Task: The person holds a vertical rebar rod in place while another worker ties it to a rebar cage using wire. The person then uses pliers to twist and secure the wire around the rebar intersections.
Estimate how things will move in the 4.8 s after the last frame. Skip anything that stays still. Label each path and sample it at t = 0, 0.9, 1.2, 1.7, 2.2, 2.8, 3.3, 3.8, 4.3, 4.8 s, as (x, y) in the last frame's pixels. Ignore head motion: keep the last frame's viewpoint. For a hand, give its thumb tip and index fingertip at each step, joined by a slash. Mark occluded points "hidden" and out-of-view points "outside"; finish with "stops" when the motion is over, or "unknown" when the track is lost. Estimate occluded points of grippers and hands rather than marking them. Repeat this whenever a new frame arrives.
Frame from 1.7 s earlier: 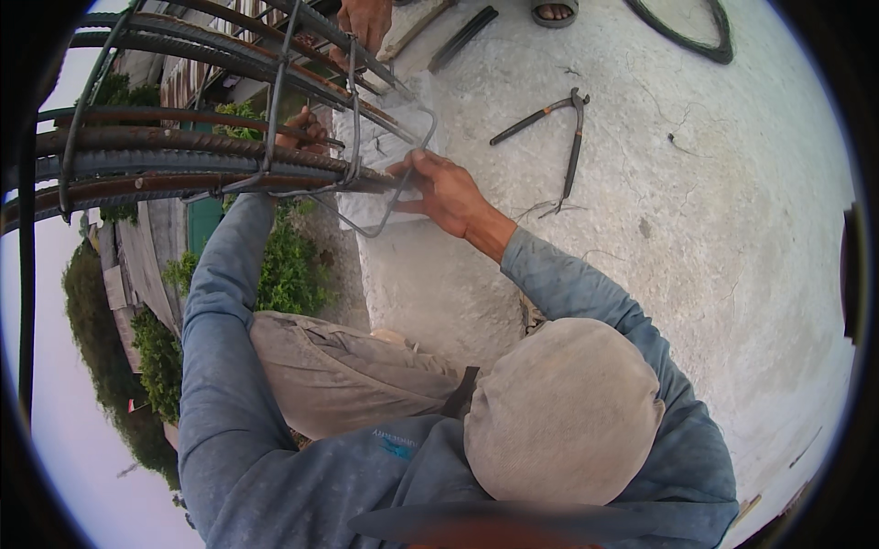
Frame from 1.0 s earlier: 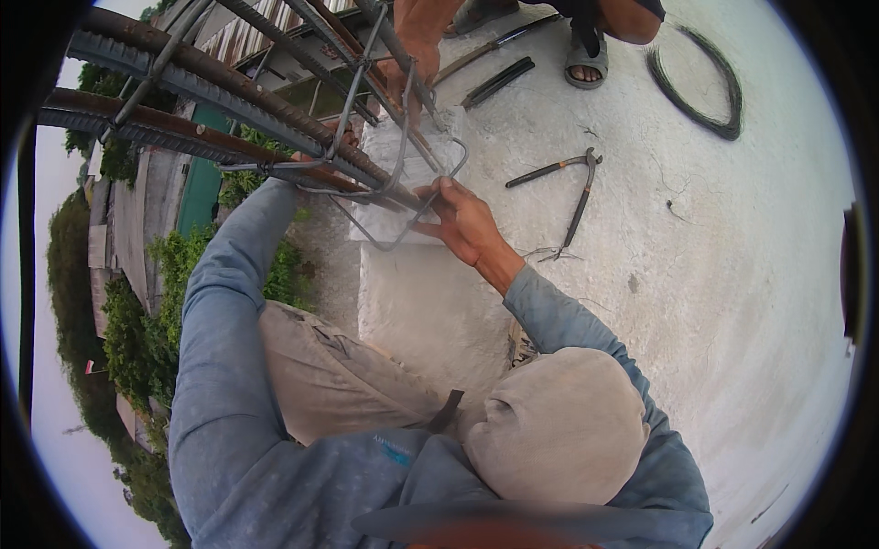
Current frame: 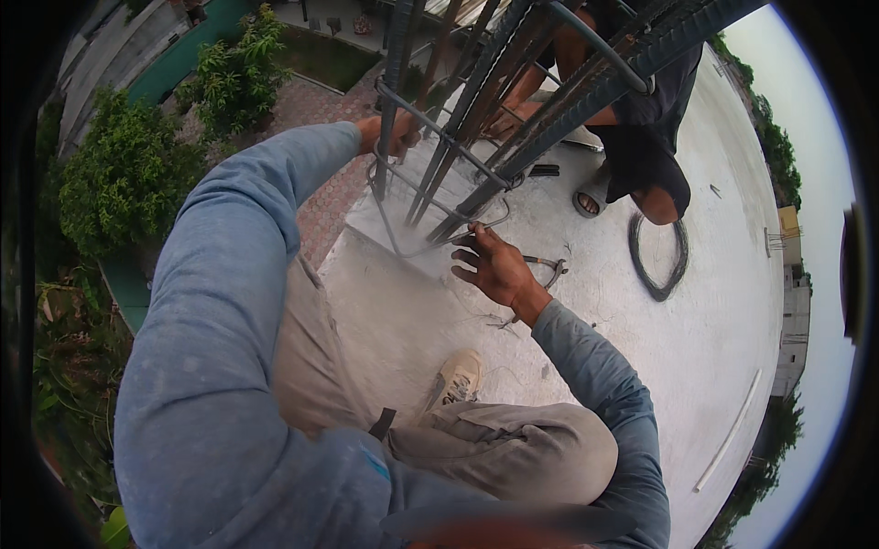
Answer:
left hand: (411, 140)/(412, 134) (412, 112)/(408, 124) (415, 113)/(408, 127) (402, 115)/(403, 127) (405, 111)/(402, 126) (405, 108)/(399, 128) (415, 106)/(402, 127) (423, 105)/(409, 128) (416, 104)/(402, 125) (415, 106)/(403, 125)
right hand: (482, 226)/(464, 228) (494, 217)/(471, 227) (494, 206)/(479, 225) (496, 203)/(483, 227) (506, 207)/(484, 231) stops

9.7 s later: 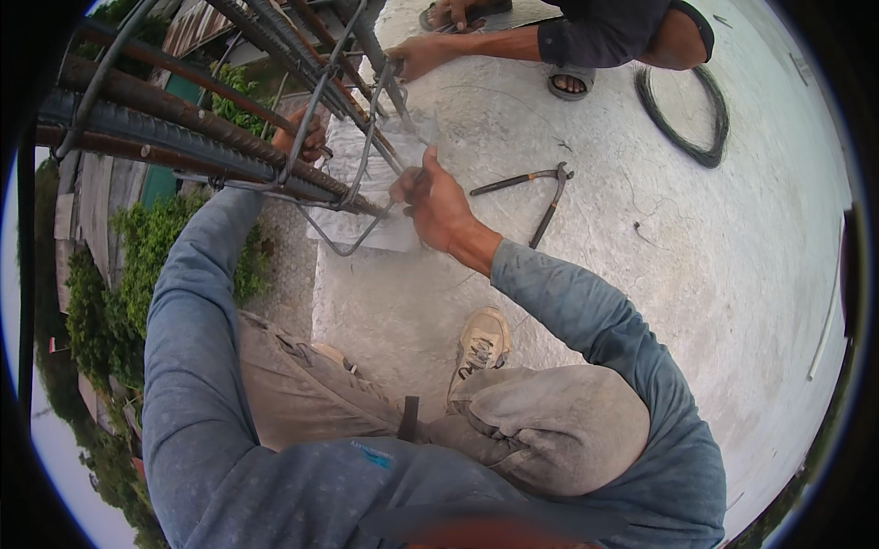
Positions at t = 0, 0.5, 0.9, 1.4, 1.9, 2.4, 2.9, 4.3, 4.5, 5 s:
black and orange pincer pliers: (547, 187) (547, 187) (547, 187) (547, 187) (548, 187) (552, 167) (513, 127) (457, 121) (457, 120) (460, 105)
right hand: (431, 145)/(410, 181) (431, 146)/(411, 182) (428, 148)/(408, 182) (530, 212)/(552, 203) (545, 227)/(558, 225) (552, 204)/(553, 207) (503, 157)/(482, 146) (469, 146)/(475, 140) (474, 145)/(479, 143) (474, 124)/(477, 119)

